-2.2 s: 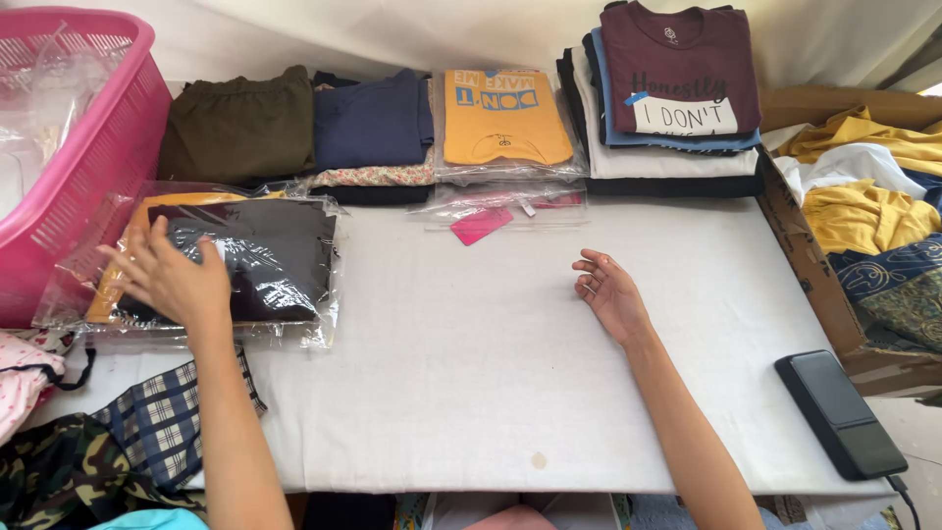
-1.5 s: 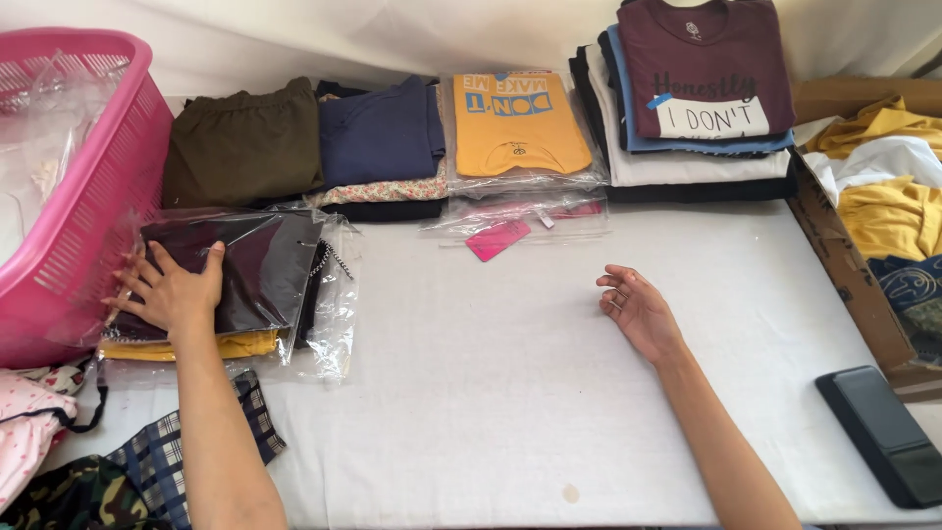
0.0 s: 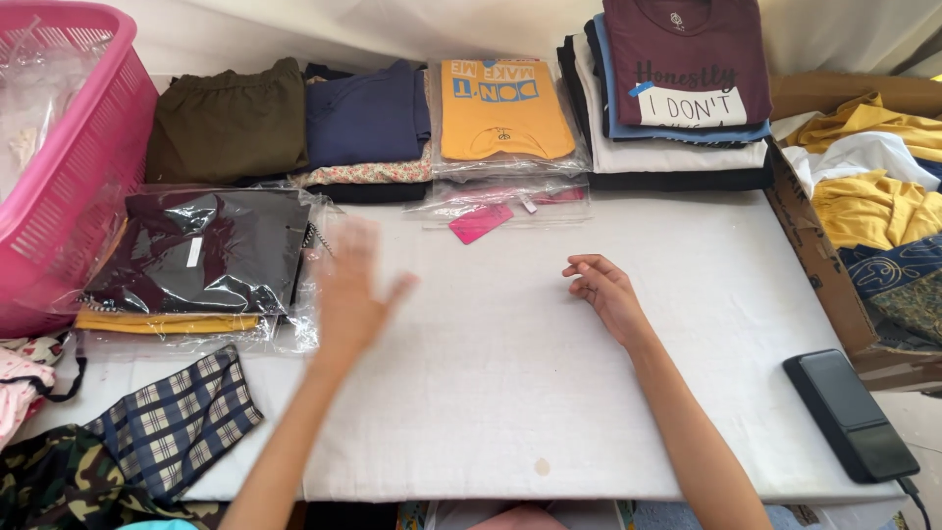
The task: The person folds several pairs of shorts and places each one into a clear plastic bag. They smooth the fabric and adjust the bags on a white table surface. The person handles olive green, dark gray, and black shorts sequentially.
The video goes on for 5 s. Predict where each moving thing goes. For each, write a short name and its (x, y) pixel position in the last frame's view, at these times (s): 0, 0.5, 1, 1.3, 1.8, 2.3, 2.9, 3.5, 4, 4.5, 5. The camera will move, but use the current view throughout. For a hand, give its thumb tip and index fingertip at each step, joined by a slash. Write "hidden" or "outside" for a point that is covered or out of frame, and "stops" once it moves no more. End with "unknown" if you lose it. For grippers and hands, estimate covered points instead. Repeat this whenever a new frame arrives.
olive green shorts: (228, 127) (228, 127) (228, 127) (228, 127) (219, 126) (263, 113) (502, 258) (536, 272) (537, 274) (539, 278) (547, 298)
left hand: (415, 278)/(367, 225) (549, 458)/(544, 379) (367, 217)/(366, 202) (281, 196)/(253, 133) (278, 163)/(271, 136) (281, 108)/(266, 105) (556, 304)/(560, 277) (425, 313)/(414, 272) (310, 231)/(283, 194) (427, 253)/(410, 216) (464, 322)/(426, 270)
right hand: (583, 266)/(571, 261) (528, 287)/(530, 268) (485, 313)/(494, 264) (485, 318)/(494, 267) (481, 320)/(492, 269) (481, 322)/(491, 271) (591, 247)/(551, 247) (586, 286)/(587, 269) (587, 287)/(595, 267) (596, 282)/(607, 264) (601, 295)/(624, 246)

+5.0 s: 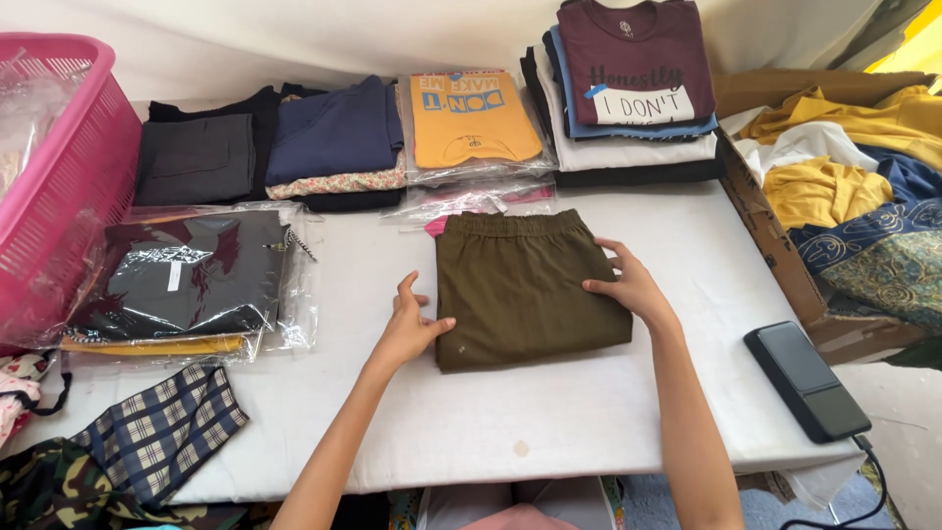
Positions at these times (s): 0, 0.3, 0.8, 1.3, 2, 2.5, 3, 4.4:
clear plastic bag: hidden hidden hidden hidden hidden (15, 165) (5, 197) (485, 271)
left hand: (453, 316)/(414, 269) (509, 287)/(495, 240) (512, 293)/(506, 257) (507, 298)/(495, 263) (72, 183)/(13, 163) (30, 195)/(39, 206) (6, 175)/outside (461, 379)/(497, 362)
right hand: (581, 283)/(601, 237) (529, 274)/(544, 228) (511, 283)/(512, 244) (500, 270)/(505, 234) (498, 276)/(512, 236) (500, 279)/(514, 237) (497, 281)/(512, 240) (588, 250)/(619, 224)

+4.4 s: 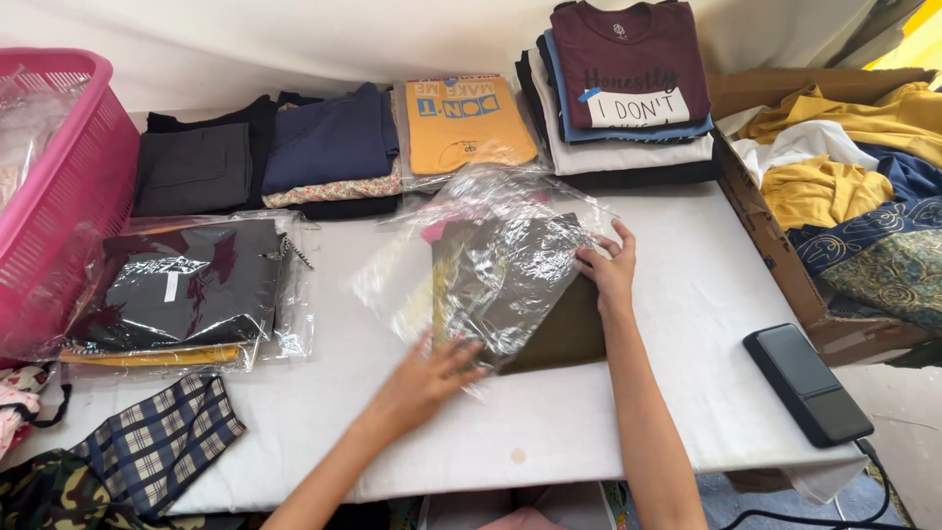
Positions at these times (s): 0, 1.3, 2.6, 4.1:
clear plastic bag: (478, 272) (473, 256) (498, 279) (504, 285)
left hand: (454, 380)/(490, 363) (421, 372)/(426, 363) (445, 295)/(411, 255) (413, 250)/(380, 225)
right hand: (582, 250)/(613, 223) (514, 291)/(508, 262) (524, 283)/(532, 246) (402, 213)/(407, 198)

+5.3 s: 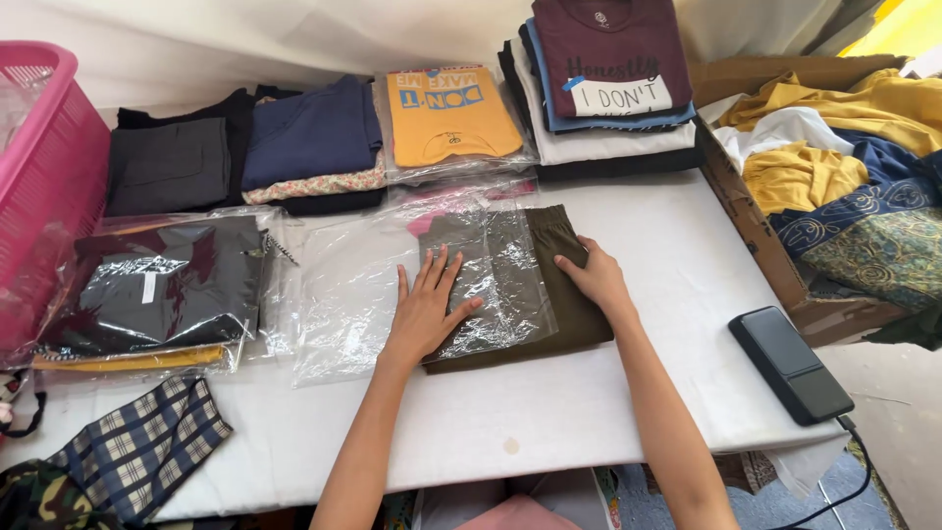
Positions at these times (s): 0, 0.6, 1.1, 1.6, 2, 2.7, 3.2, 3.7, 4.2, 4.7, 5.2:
olive green shorts: (515, 287) (514, 285) (519, 285) (556, 272) (656, 189) (559, 252) (533, 296) (536, 295) (537, 295) (542, 296) (551, 285)
left hand: (481, 304)/(457, 254) (484, 306)/(460, 257) (481, 303)/(458, 256) (480, 305)/(451, 256) (495, 320)/(462, 266) (505, 287)/(510, 284) (482, 366)/(467, 319) (475, 363)/(489, 336) (476, 364)/(494, 337) (495, 342)/(500, 318) (488, 311)/(467, 273)
right hand: (558, 258)/(580, 239) (538, 276)/(565, 241) (551, 293)/(561, 240) (594, 269)/(591, 232) (667, 198)/(706, 115) (616, 165)/(596, 158) (508, 237)/(508, 214) (496, 249)/(502, 216) (494, 254)/(502, 223) (505, 268)/(509, 232) (525, 303)/(526, 263)

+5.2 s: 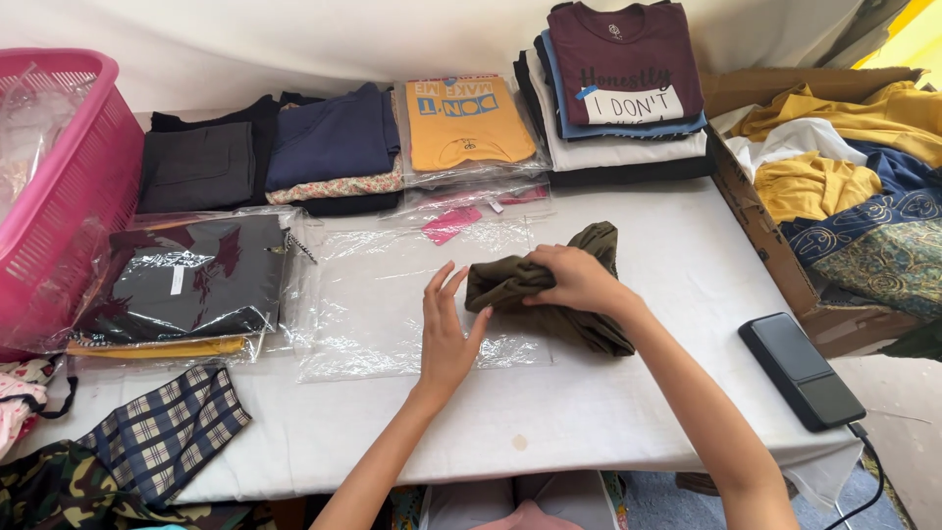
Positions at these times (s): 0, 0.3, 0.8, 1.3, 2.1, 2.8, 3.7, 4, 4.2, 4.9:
olive green shorts: (552, 287) (601, 267) (576, 285) (563, 290) (546, 283) (553, 269) (552, 259) (537, 318) (534, 312) (529, 312)
clear plastic bag: (422, 299) (422, 299) (414, 297) (412, 298) (423, 188) (496, 193) (515, 185) (456, 245) stops
left hand: (492, 312)/(472, 275) (498, 353)/(479, 309) (488, 306)/(479, 288) (475, 289)/(476, 273) (576, 296)/(588, 263) (489, 279)/(500, 256) (475, 307)/(478, 291) (375, 304)/(371, 290) (382, 302)/(373, 288) (456, 295)/(447, 270)
right hand: (528, 306)/(530, 268) (595, 263)/(593, 222) (558, 284)/(565, 255) (532, 305)/(530, 270) (551, 269)/(549, 242) (565, 239)/(561, 230) (564, 212)/(559, 201) (490, 274)/(508, 236) (504, 266)/(517, 216) (497, 330)/(472, 292)

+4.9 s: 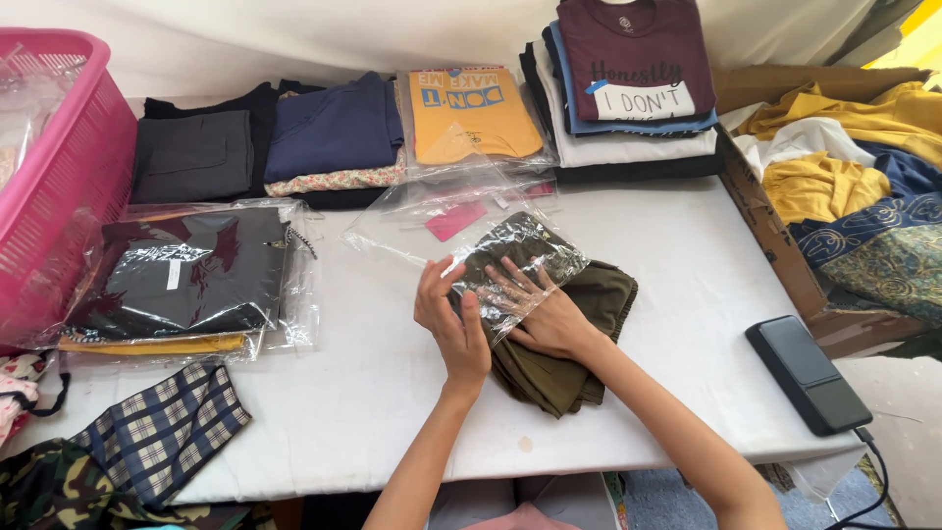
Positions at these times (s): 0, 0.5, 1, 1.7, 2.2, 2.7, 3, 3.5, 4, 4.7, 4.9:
olive green shorts: (539, 309) (520, 287) (510, 281) (483, 267) (492, 293) (484, 286) (471, 276) (491, 308) (467, 303) (449, 306) (433, 312)
clear plastic bag: (464, 238) (453, 234) (452, 231) (440, 230) (442, 239) (438, 242) (427, 245) (434, 318) (424, 309) (423, 312) (417, 313)
left hand: (467, 292)/(457, 266) (531, 310)/(521, 277) (499, 305)/(510, 265) (493, 304)/(507, 261) (520, 302)/(524, 275) (460, 303)/(440, 273) (417, 323)/(386, 325) (579, 434)/(604, 424) (508, 318)/(494, 277) (507, 318)/(490, 278) (503, 319)/(486, 277)
right hand: (505, 327)/(481, 287) (483, 300)/(463, 263) (476, 300)/(457, 261) (430, 295)/(413, 259) (453, 339)/(428, 299) (467, 320)/(451, 272) (443, 308)/(434, 256) (494, 352)/(469, 305) (474, 336)/(443, 298) (508, 328)/(486, 291) (498, 332)/(473, 286)

